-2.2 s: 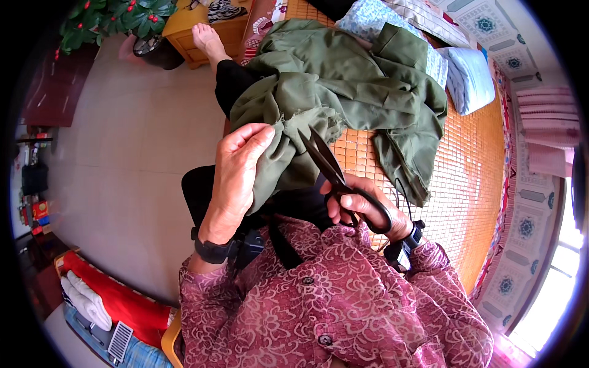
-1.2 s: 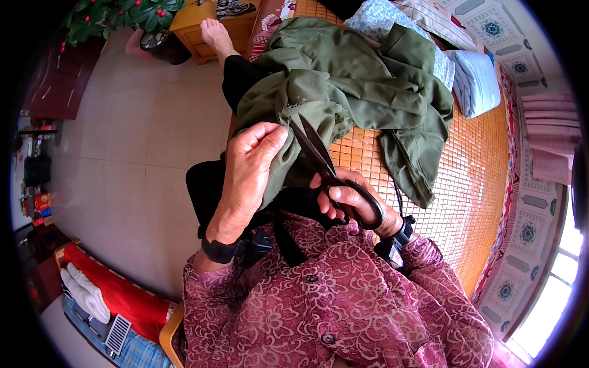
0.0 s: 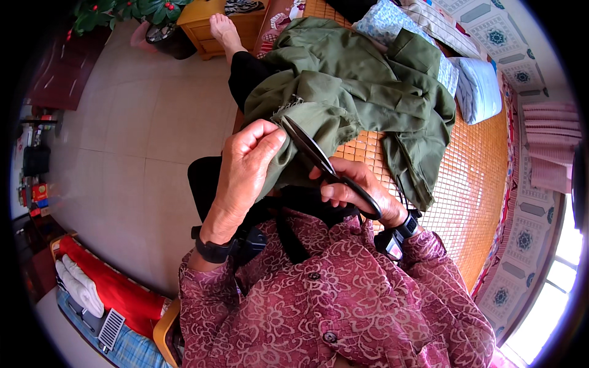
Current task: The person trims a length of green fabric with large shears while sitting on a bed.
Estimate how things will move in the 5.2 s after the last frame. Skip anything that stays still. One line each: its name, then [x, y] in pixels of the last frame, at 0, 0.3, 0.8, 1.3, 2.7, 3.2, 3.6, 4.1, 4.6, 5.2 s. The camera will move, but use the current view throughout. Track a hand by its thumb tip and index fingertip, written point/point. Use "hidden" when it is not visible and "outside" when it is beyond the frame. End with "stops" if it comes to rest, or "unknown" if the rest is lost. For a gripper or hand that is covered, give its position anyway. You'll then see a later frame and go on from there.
large black shears: [329, 173] [329, 172] [362, 112] [369, 113] [335, 181] [333, 183] [331, 183] [328, 181] [328, 179] [361, 124]
left hand: [280, 130]/[281, 143] [277, 130]/[278, 143] [280, 146]/[279, 157] [274, 150]/[270, 152] [272, 128]/[279, 133] [271, 128]/[278, 131] [270, 128]/[277, 132] [267, 129]/[274, 132] [268, 130]/[275, 133] [279, 147]/[280, 154]
right hand: [325, 191]/[316, 179] [328, 187]/[314, 183] [340, 141]/[342, 108] [355, 136]/[355, 108] [339, 192]/[322, 193] [337, 194]/[320, 197] [334, 194]/[318, 197] [334, 192]/[316, 194] [333, 191]/[315, 193] [348, 143]/[340, 123]

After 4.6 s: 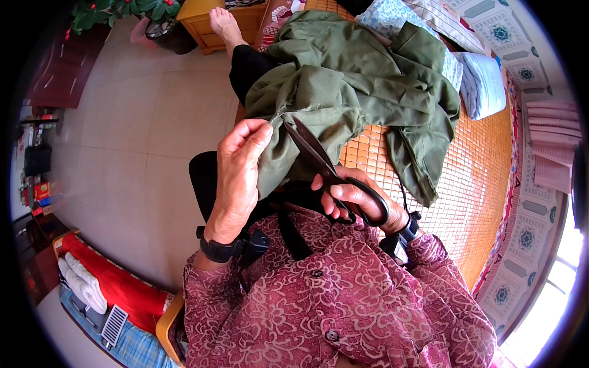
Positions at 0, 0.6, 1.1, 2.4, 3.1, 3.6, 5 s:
large black shears: [330, 176] [364, 119] [331, 121] [336, 177] [333, 177] [333, 177] [360, 96]
left hand: [268, 126]/[275, 128] [280, 143]/[281, 150] [290, 150]/[285, 146] [279, 127]/[284, 129] [276, 128]/[281, 130] [276, 127]/[281, 129] [294, 143]/[296, 146]
right hand: [335, 188]/[317, 189] [351, 139]/[343, 118] [328, 133]/[327, 106] [341, 190]/[321, 192] [338, 191]/[320, 192] [336, 192]/[319, 191] [348, 116]/[353, 87]

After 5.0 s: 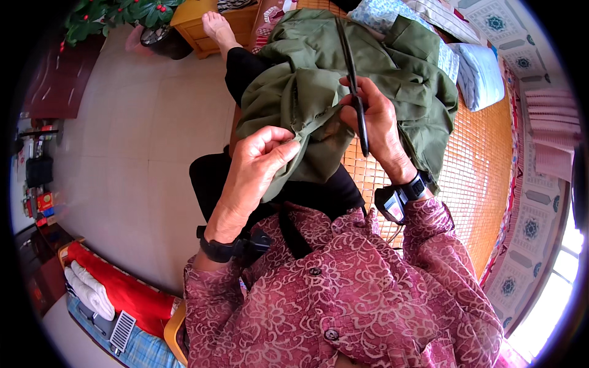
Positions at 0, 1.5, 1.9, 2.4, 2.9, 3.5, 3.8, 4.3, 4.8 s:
large black shears: [355, 92] [335, 175] [351, 137] [334, 123] [373, 132] [339, 178] [337, 178] [371, 128] [352, 117]
left hand: [291, 142]/[293, 145] [276, 129]/[279, 128] [291, 145]/[293, 148] [283, 140]/[284, 146] [276, 130]/[282, 131] [280, 129]/[284, 128] [279, 130]/[283, 129] [291, 146]/[292, 150] [286, 145]/[287, 150]
right hand: [345, 113]/[348, 84] [335, 191]/[321, 187] [350, 148]/[331, 148] [332, 139]/[332, 108] [360, 152]/[356, 129] [344, 194]/[328, 193] [342, 193]/[326, 193] [364, 139]/[349, 127] [344, 133]/[349, 104]

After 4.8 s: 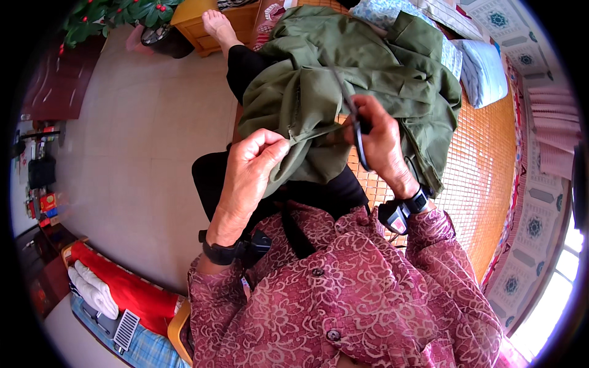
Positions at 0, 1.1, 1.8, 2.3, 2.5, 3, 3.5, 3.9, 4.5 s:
large black shears: [353, 115] [342, 178] [382, 107] [356, 107] [367, 138] [341, 180] [339, 178] [337, 174] [346, 127]
right hand: [345, 131]/[350, 102] [348, 192]/[332, 193] [354, 134]/[363, 100] [345, 123]/[350, 93] [353, 159]/[349, 131] [343, 199]/[330, 196] [341, 196]/[328, 193] [340, 184]/[326, 183] [337, 141]/[342, 110]

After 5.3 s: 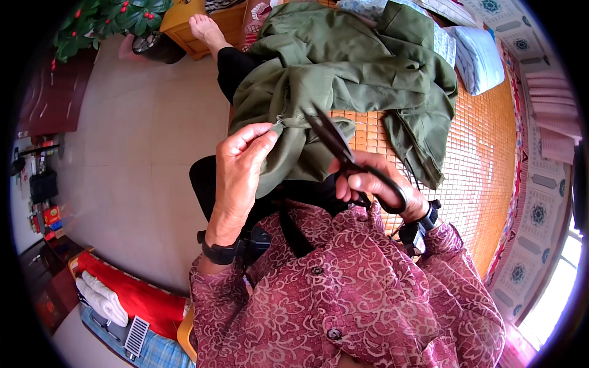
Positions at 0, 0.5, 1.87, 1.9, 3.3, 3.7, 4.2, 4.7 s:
large black shears: [348, 162] [337, 174] [352, 100] [356, 100] [327, 169] stops
left hand: [274, 134]/[276, 129] [273, 131]/[275, 126] [266, 136]/[268, 136] [263, 135]/[266, 135] [261, 130]/[265, 126] stops
right hand: [356, 176]/[337, 166] [343, 188]/[328, 189] [339, 115]/[340, 92] [342, 113]/[343, 91] [324, 191]/[324, 167] [327, 197]/[321, 183] [325, 192]/[318, 183] [323, 193]/[317, 184]

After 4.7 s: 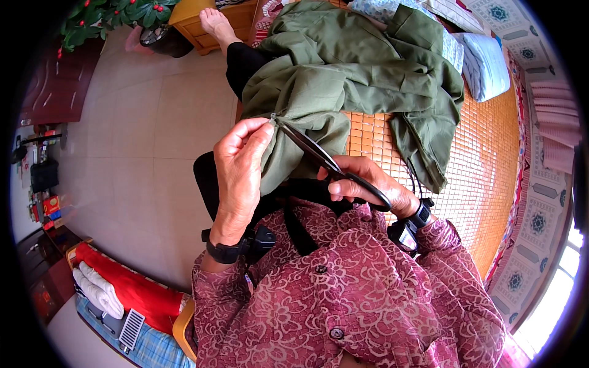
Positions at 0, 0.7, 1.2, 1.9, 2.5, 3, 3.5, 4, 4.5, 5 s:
large black shears: [334, 169] [355, 125] [348, 113] [349, 158] [334, 169] [330, 170] [329, 169] [362, 106] [353, 98] [340, 174]
left hand: [268, 128]/[272, 122] [295, 152]/[298, 154] [274, 141]/[278, 147] [269, 127]/[274, 123] [266, 128]/[272, 122] [264, 128]/[270, 122] [265, 130]/[269, 124] [274, 136]/[278, 137] [278, 143]/[283, 149] [266, 129]/[272, 130]
right hand: [330, 191]/[323, 182] [347, 137]/[337, 126] [340, 124]/[340, 97] [354, 175]/[334, 168] [338, 183]/[323, 185] [333, 185]/[320, 186] [331, 184]/[318, 185] [339, 128]/[341, 108] [342, 119]/[344, 91] [342, 190]/[327, 186]

